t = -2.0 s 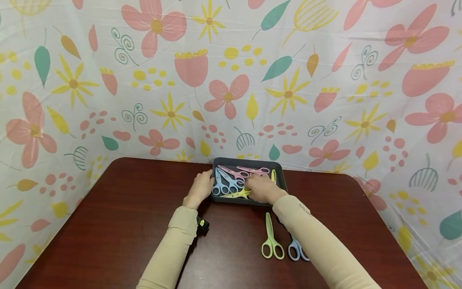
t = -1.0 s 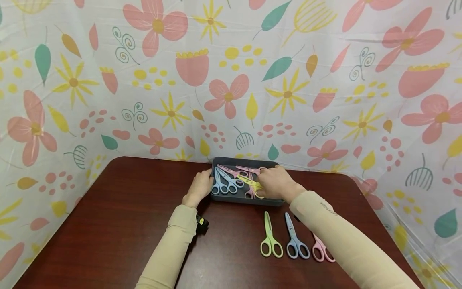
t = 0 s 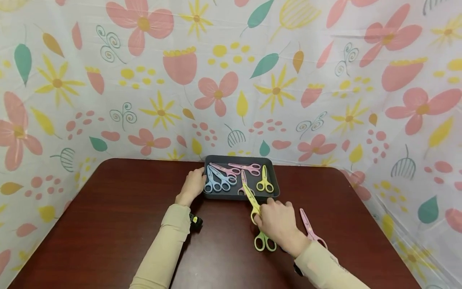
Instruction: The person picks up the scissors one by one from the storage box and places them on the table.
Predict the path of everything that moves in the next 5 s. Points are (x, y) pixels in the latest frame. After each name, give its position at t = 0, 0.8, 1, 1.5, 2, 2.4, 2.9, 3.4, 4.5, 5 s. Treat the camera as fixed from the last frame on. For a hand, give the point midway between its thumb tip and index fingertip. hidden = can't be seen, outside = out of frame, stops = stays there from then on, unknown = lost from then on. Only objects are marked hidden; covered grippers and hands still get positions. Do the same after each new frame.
yellow scissors: (253, 204) (242, 228) (241, 229) stops
right hand: (271, 218) (254, 240) (253, 241) (248, 242) (248, 242) (250, 238) (267, 215) (277, 184) (282, 170) (280, 171)

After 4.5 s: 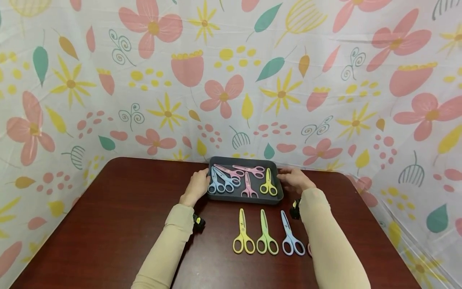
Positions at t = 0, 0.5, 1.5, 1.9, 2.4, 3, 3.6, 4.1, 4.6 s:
light blue scissors: (215, 181) (215, 181) (215, 181) (215, 181) hidden hidden (225, 178) (224, 179) (220, 183)
left hand: (217, 172) (217, 172) (219, 171) (225, 181) (225, 183) (226, 185) (228, 184) (225, 184) (221, 193)

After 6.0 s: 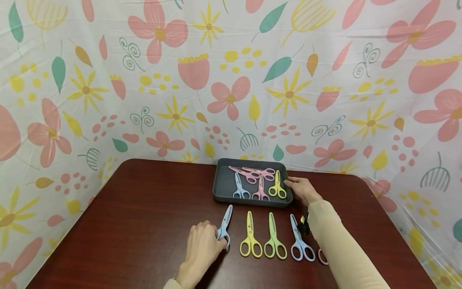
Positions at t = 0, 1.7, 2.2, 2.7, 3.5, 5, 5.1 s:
light blue scissors: (224, 227) (227, 235) stops
left hand: (227, 241) (233, 242) (246, 226) (251, 199) (252, 191) (242, 189) (241, 190)

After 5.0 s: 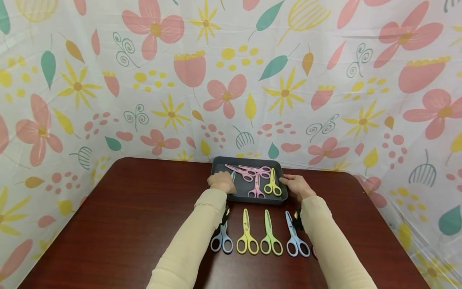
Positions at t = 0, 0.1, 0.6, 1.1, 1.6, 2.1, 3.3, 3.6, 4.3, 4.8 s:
light blue scissors: (232, 178) (232, 179) (227, 182) (226, 180) (216, 189) (205, 205) (205, 226) (204, 226) (205, 226) (209, 226)
left hand: (238, 187) (237, 188) (234, 188) (226, 189) (216, 202) (204, 219) (204, 242) (205, 242) (208, 241) (213, 229)

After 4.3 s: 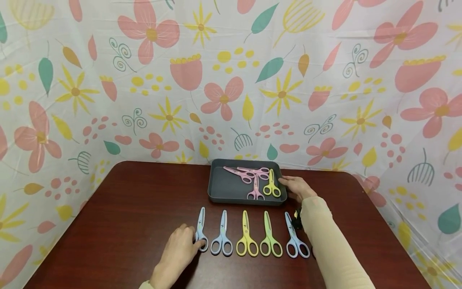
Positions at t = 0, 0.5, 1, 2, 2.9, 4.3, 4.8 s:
pink scissors: (256, 189) (256, 189) (256, 189) (256, 189) (257, 189) (244, 186) (227, 189)
left hand: (207, 243) (212, 232) (228, 212) (260, 195) (265, 193) (245, 198) (229, 202)

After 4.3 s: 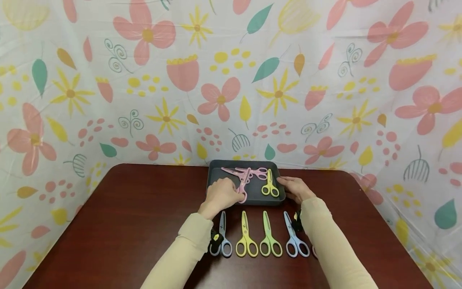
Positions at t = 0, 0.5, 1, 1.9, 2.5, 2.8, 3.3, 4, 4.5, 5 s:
pink scissors: (242, 186) (226, 189) (203, 199) (181, 220) (179, 225) (177, 226) (176, 229) (176, 229) (175, 230) (177, 237)
left hand: (243, 198) (228, 202) (206, 213) (185, 232) (182, 241) (180, 243) (180, 244) (180, 242) (180, 241) (186, 231)

